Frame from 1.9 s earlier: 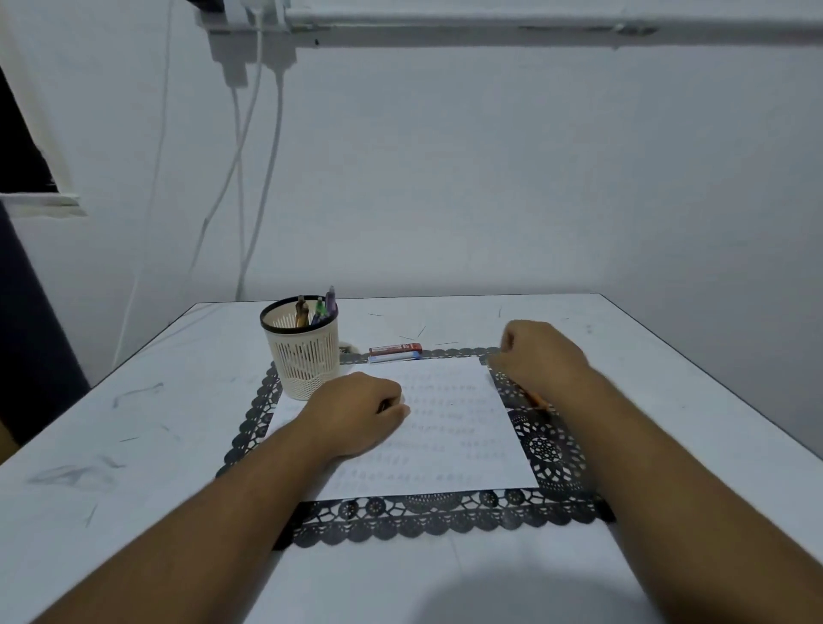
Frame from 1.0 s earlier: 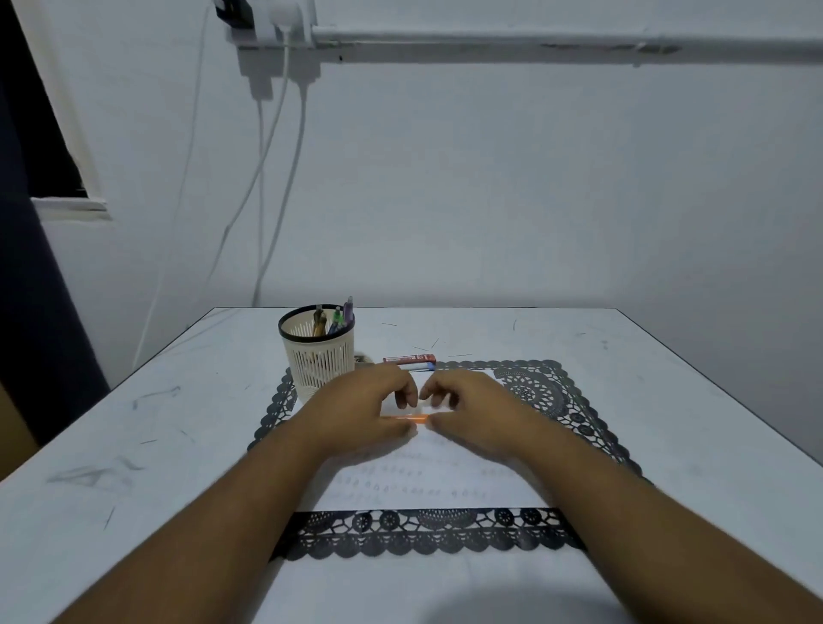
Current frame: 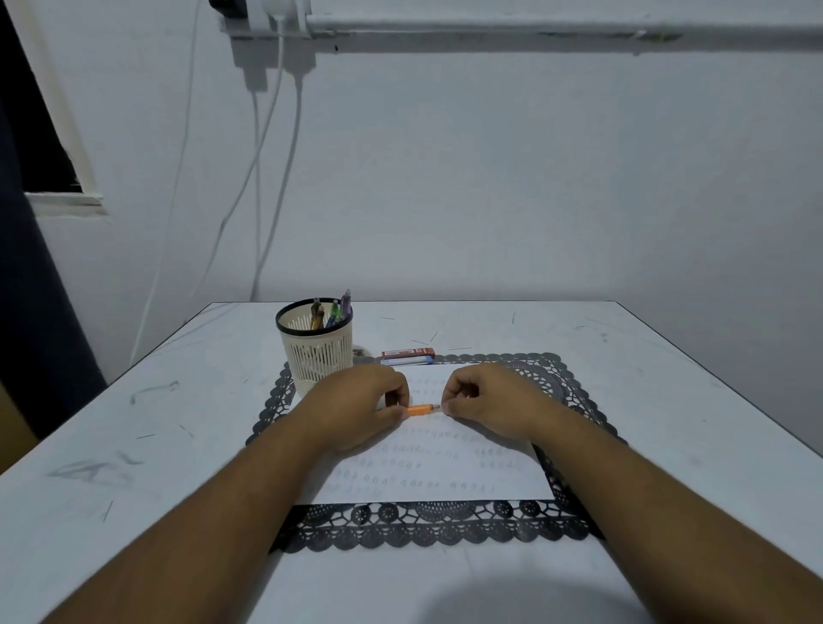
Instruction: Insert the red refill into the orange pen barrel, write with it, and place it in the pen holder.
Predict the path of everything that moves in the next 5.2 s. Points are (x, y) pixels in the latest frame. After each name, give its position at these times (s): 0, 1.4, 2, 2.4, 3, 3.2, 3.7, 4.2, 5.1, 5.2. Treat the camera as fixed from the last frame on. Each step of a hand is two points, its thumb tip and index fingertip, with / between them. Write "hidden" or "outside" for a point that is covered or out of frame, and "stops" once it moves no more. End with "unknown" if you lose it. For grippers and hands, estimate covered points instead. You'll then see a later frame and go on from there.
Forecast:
orange mechanical pencil: (404, 412) (400, 404) (401, 403) (408, 412) (412, 422) (422, 419) stops
left hand: (408, 404)/(406, 404) (403, 396)/(404, 398) (405, 398)/(405, 401) (408, 408)/(409, 409) (400, 415)/(406, 418) (417, 413)/(421, 408) (407, 401)/(412, 394) (408, 392)/(415, 385) (406, 369)/(408, 354) (408, 369)/(410, 359)
right hand: (445, 406)/(446, 410) (448, 388)/(447, 391) (451, 398)/(451, 401) (444, 417)/(446, 415) (462, 379)/(461, 387) (453, 358)/(452, 362) (425, 360)/(418, 362) (431, 369)/(429, 365) (428, 359)/(421, 356) (432, 359)/(424, 361)

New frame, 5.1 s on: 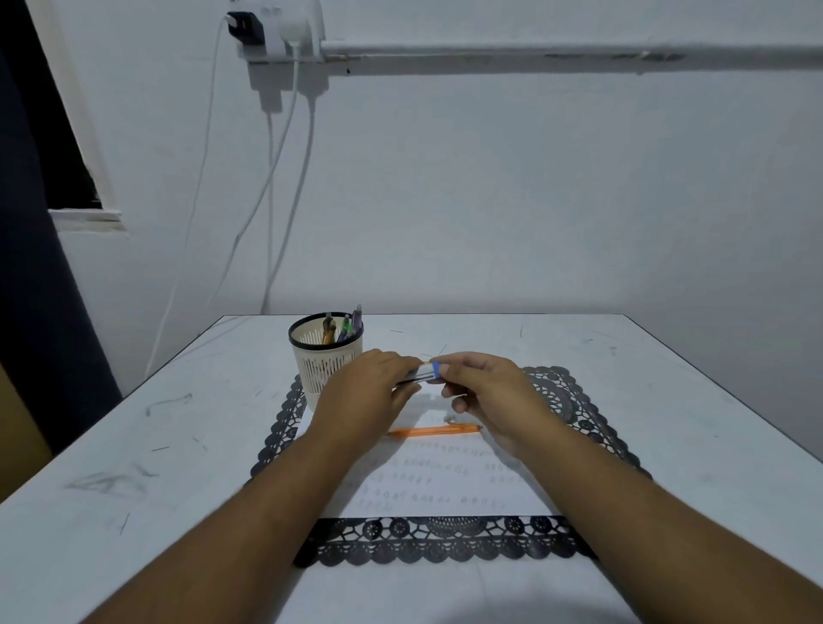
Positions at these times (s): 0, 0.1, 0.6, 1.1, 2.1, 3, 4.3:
left hand: (417, 381)/(420, 366) (419, 380)/(421, 370) (417, 379)/(424, 366) (427, 373)/(422, 350) (424, 381)/(419, 363) (428, 384)/(419, 367) (437, 388)/(428, 370)
right hand: (439, 371)/(433, 368) (443, 370)/(436, 372) (443, 366)/(440, 372) (436, 374)/(432, 376) (447, 360)/(453, 365) (452, 354)/(461, 355) (460, 346)/(452, 338)

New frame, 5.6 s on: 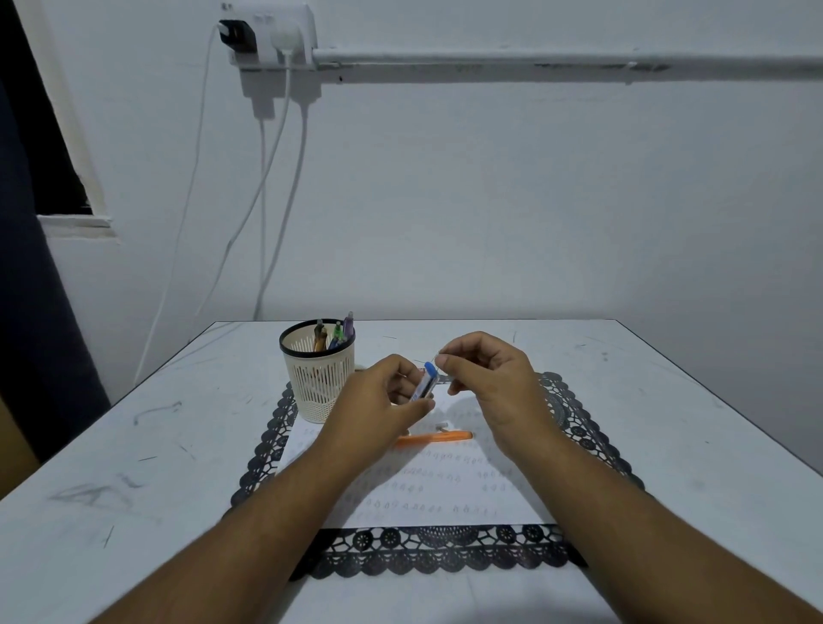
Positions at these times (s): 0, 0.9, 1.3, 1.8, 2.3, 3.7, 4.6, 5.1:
orange mechanical pencil: (423, 439) (423, 439) (423, 439) (423, 439) (423, 439) (410, 385) stops
lead refill case with blue cap: (423, 383) (420, 384) (417, 383) (407, 378) (430, 369) (421, 385) stops
thin pencil lead: (436, 364) (442, 355) hidden hidden hidden (460, 347) (459, 349) (452, 349)
left hand: (431, 402)/(423, 387) (432, 397)/(425, 373) (430, 385)/(419, 355) (413, 373)/(411, 348) (406, 370)/(416, 369) (399, 392)/(406, 392) stops
right hand: (442, 361)/(442, 360) (466, 341)/(463, 342) (499, 324)/(497, 326) (481, 336)/(478, 333) (496, 338)/(496, 330) (477, 329)/(488, 325) (478, 330)/(486, 328) (464, 346)/(460, 349)

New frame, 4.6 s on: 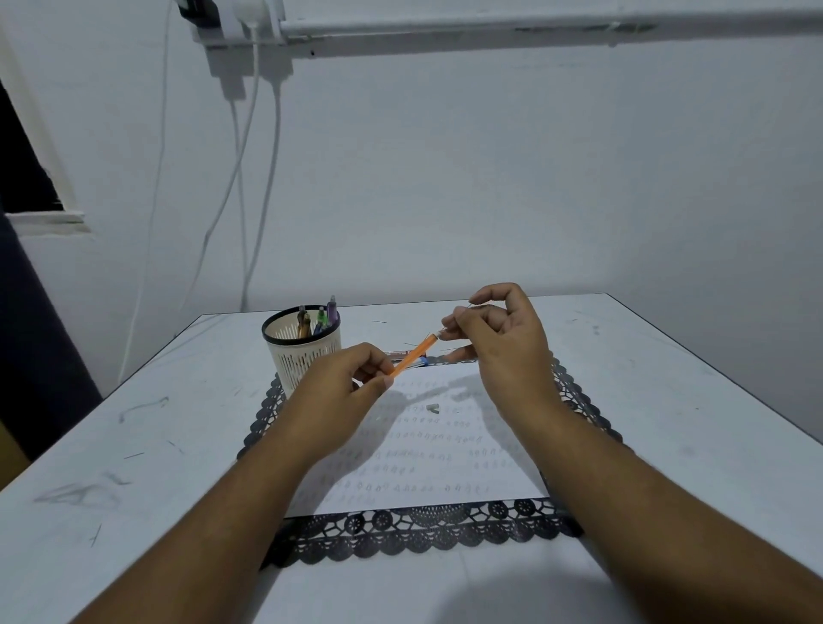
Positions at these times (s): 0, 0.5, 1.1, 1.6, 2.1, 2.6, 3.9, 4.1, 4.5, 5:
orange mechanical pencil: (400, 367) (400, 367) (390, 364) (389, 372) (390, 379) (393, 376) (386, 375) (384, 379) stops
silver pencil end cap: (432, 407) (432, 407) (432, 407) (432, 407) (432, 407) (432, 407) (429, 407) (431, 405) (435, 353) (432, 357)
small pencil eraser plug: (435, 412) (435, 412) (432, 412) (431, 412) (439, 370) (432, 346) (426, 344) (425, 350) (425, 357) hidden
left hand: (389, 374)/(396, 374) (390, 374)/(395, 374) (381, 373)/(385, 373) (380, 380)/(385, 382) (378, 387)/(385, 389) (382, 384)/(389, 386) (374, 382)/(381, 383) stops
right hand: (462, 308)/(472, 305) (449, 325)/(445, 328) (430, 411)/(439, 411) (430, 409)/(440, 411) (447, 375)/(439, 374) (437, 343)/(436, 341) (430, 406)/(430, 406) (434, 401)/(433, 406) (443, 350)/(434, 350) (438, 350)/(431, 360)

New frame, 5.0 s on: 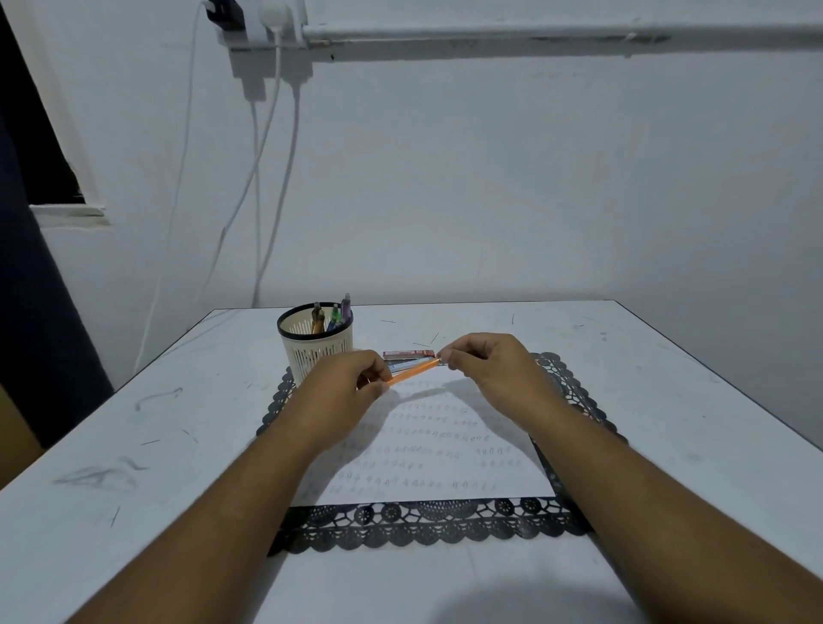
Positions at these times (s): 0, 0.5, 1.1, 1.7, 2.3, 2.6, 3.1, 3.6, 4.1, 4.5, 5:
orange mechanical pencil: (399, 378) (421, 370) (457, 361) (460, 359) (460, 359) (460, 361) (462, 360) (461, 363) (473, 348) (468, 335) (569, 360)
silver pencil end cap: (442, 356) (455, 323) (493, 312) (496, 314) (499, 311) (497, 313) (500, 312) (497, 313) (515, 306) (511, 301) (612, 339)
left hand: (387, 381)/(393, 382) (411, 387)/(417, 380) (427, 401)/(428, 405) (424, 396)/(426, 404) (425, 399)/(425, 407) (426, 401)/(425, 409) (425, 404)/(424, 409) (427, 406)/(427, 413) (424, 397)/(430, 396) (414, 378)/(419, 384) (465, 422)/(460, 386)
right hand: (449, 350)/(441, 359) (435, 340)/(423, 336) (489, 306)/(477, 346) (494, 306)/(490, 343) (494, 307)/(493, 342) (492, 308)/(493, 344) (494, 307)/(494, 344) (489, 308)/(493, 344) (516, 301)/(505, 333) (458, 319)/(450, 337) (530, 371)/(521, 373)

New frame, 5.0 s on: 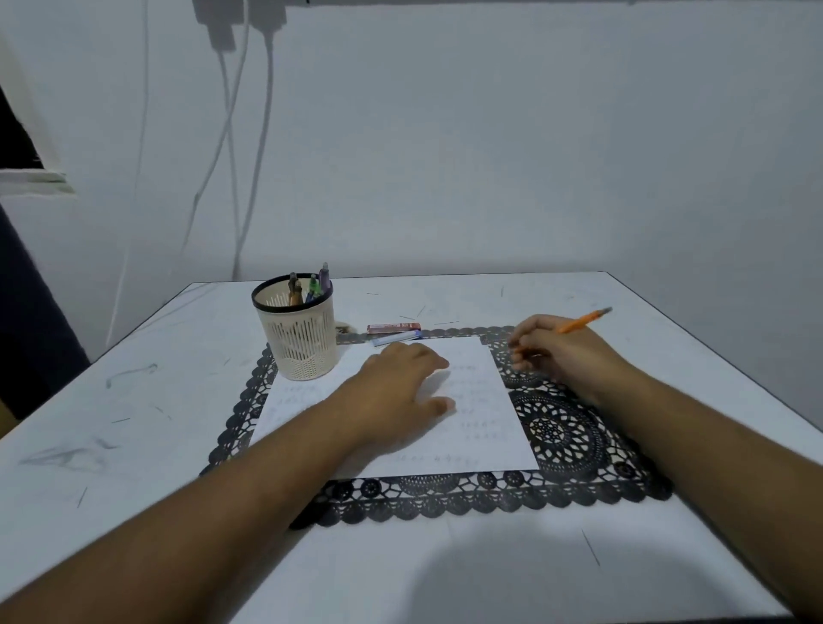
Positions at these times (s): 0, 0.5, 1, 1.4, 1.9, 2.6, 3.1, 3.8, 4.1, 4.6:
orange mechanical pencil: (561, 332) (540, 347) (541, 348) (540, 347) (545, 347) (550, 347) (546, 349) stops
silver pencil end cap: (606, 310) (577, 315) (577, 317) (578, 318) (582, 316) (589, 316) (583, 317) stops
left hand: (452, 395)/(448, 359) (487, 410)/(479, 362) stops
right hand: (520, 343)/(511, 346) (509, 373)/(511, 369) (509, 376)/(512, 374) (508, 373)/(513, 372) (511, 375)/(517, 375) (516, 375)/(521, 375) (513, 377)/(520, 378) (513, 380)/(520, 380) stops

